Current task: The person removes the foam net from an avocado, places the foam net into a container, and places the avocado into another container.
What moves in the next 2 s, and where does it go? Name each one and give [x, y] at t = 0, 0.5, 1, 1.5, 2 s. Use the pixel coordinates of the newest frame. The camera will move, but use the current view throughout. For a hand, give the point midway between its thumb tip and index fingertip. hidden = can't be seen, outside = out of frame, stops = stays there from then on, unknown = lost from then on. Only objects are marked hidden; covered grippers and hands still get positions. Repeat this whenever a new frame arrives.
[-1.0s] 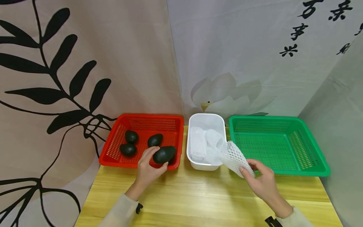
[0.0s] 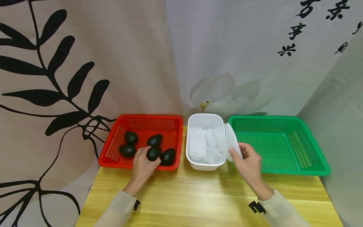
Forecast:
white foam net: [226, 141] [217, 134] [211, 133] stops
right hand: [229, 148] [219, 139] [212, 137] stops

